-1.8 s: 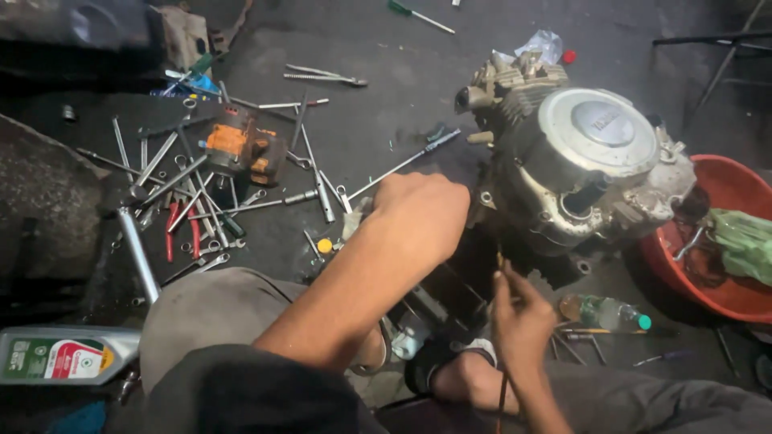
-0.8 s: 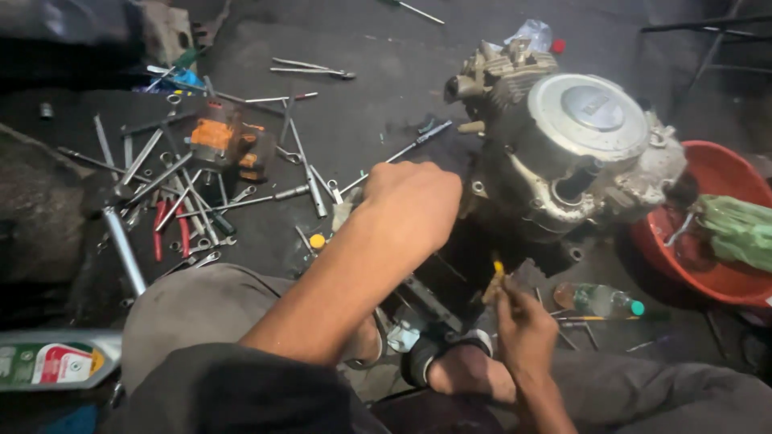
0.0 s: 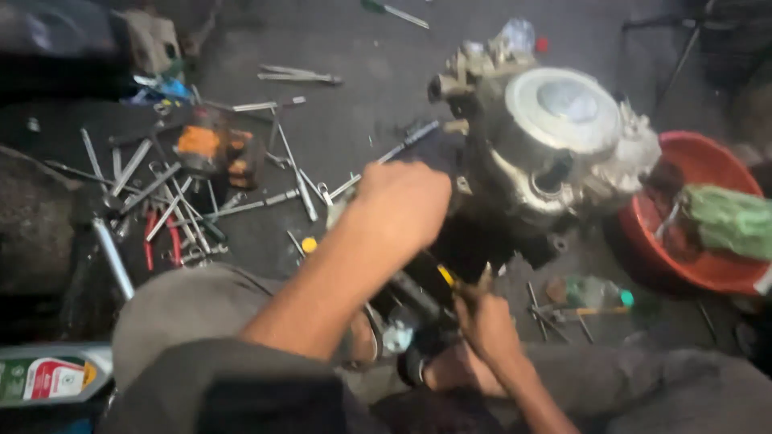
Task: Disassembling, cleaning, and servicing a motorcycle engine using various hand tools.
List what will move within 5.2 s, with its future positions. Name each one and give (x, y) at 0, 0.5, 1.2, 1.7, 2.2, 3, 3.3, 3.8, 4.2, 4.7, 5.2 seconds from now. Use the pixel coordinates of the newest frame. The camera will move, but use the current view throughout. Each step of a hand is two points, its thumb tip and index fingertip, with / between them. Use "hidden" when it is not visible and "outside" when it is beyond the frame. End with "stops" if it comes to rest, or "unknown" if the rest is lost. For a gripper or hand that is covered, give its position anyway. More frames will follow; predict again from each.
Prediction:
thin yellow and orange paintbrush: (475, 316) (484, 291) (488, 303) (510, 289) (513, 315) (506, 320) (527, 311) (519, 310) (510, 309) (508, 332) (494, 345)
dirty white rag: (339, 213) (348, 202) (349, 198) (448, 211) (446, 214) (448, 224) (454, 219) (454, 224) (459, 229) (458, 236) (452, 240)
left hand: (425, 212)/(428, 206) (428, 210)/(431, 205) (430, 210)/(435, 204) (432, 201)/(435, 198) (424, 215)/(434, 206) (438, 213)/(439, 210) (441, 217)/(440, 211) (444, 209)/(444, 210) (446, 214)/(446, 210) (444, 222)/(445, 222) (445, 241)/(444, 231)
right hand: (463, 295)/(464, 281) (464, 269)/(467, 257) (469, 275)/(474, 262) (490, 259)/(494, 246) (494, 273)/(497, 262) (486, 288)/(489, 276) (512, 282)/(518, 270) (506, 279)/(511, 269) (490, 281)/(493, 269) (499, 271)/(503, 263) (484, 305)/(477, 304)

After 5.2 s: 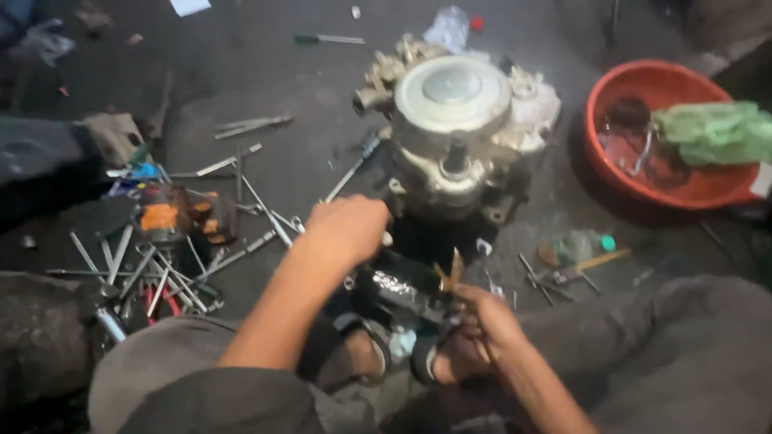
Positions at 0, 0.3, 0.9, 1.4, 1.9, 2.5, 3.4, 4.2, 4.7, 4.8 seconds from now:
thin yellow and orange paintbrush: (470, 323) (502, 324) (569, 252) (507, 253) stops
dirty white rag: (385, 239) (390, 246) (422, 273) (514, 342) (617, 192) (495, 236) (463, 183) (540, 179) (552, 117) (552, 145)
silver motorcycle engine: (458, 128) (458, 128) (458, 128) (458, 128) (458, 128) (448, 148) (449, 143) (443, 156) stops
left hand: (376, 241)/(376, 232) (380, 258)/(383, 242) (424, 289)/(429, 270) (556, 314)/(558, 263) (450, 87)/(443, 60) (447, 76)/(430, 61) (452, 72)/(428, 55) (448, 75)/(429, 66) stops
right hand: (458, 287)/(453, 287) (498, 293)/(500, 305) (593, 195)/(606, 190) (514, 348)/(497, 334) (634, 187)/(651, 167) (486, 236)/(491, 206) (469, 213)/(473, 183) (553, 215)/(557, 168) (568, 164)/(575, 112) (559, 196)/(556, 144)

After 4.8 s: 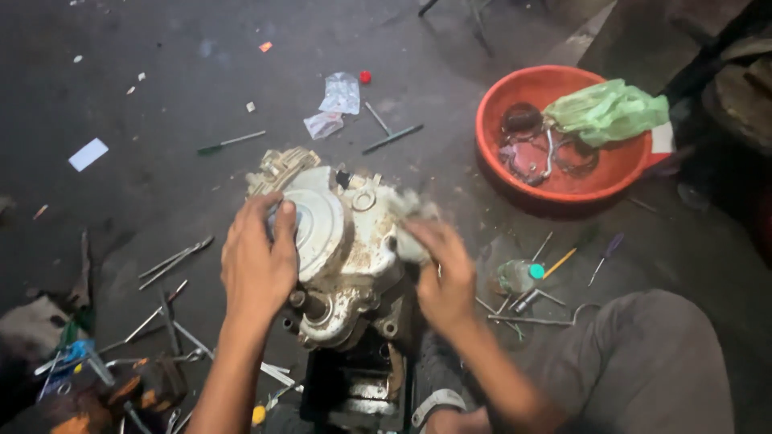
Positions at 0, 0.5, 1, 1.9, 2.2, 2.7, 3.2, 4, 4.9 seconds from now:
dirty white rag: (410, 224) (437, 236) (465, 263) (429, 248) (441, 276) (458, 237) (417, 285) (457, 279) (382, 293)
silver motorcycle engine: (330, 247) (327, 251) (336, 245) (367, 227) (369, 224) (365, 222) (368, 220) (354, 229) (346, 234)
left hand: (286, 206)/(276, 195) (284, 205)/(275, 197) (283, 207)/(275, 198) (291, 198)/(287, 191) (294, 196)/(287, 189) (292, 195)/(285, 188) (303, 186)/(294, 180) (296, 190)/(285, 184) (299, 186)/(285, 183)
right hand: (437, 265)/(409, 226) (445, 263)/(444, 235) (468, 287)/(461, 257) (435, 266)/(435, 252) (445, 278)/(444, 277) (483, 242)/(468, 232) (438, 299)/(434, 280) (457, 298)/(464, 270) (387, 350)/(365, 308)

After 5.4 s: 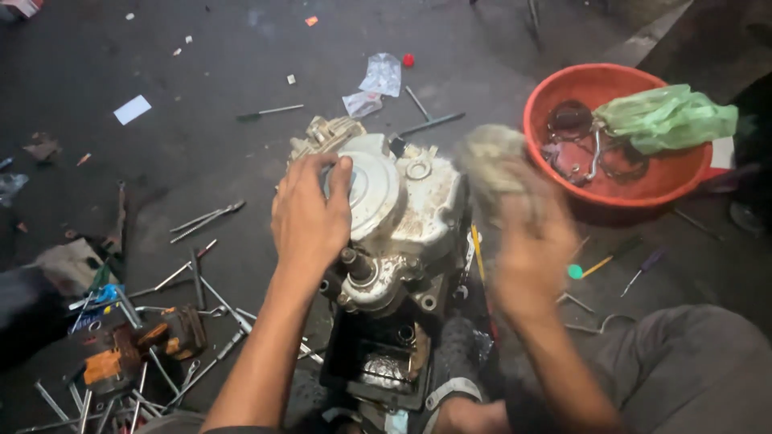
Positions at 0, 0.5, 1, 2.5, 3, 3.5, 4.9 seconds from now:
dirty white rag: (495, 169) (423, 320) (484, 362) hidden hidden hidden hidden
silver motorcycle engine: (381, 217) (384, 216) (410, 219) (416, 204) (370, 223) (355, 228) (364, 223)
clear plastic bottle with green cap: (564, 272) (564, 272) (564, 272) (637, 210) (601, 164) (579, 134) (541, 98)
left hand: (343, 161)/(332, 157) (346, 166)/(333, 163) (482, 336)/(473, 279) (355, 185)/(370, 152) (347, 186)/(358, 151) stops
right hand: (504, 201)/(497, 172) (447, 364)/(419, 338) (525, 344)/(494, 335) (681, 200)/(653, 178) (584, 197)/(553, 122) (554, 198)/(518, 116) (538, 139)/(496, 61)

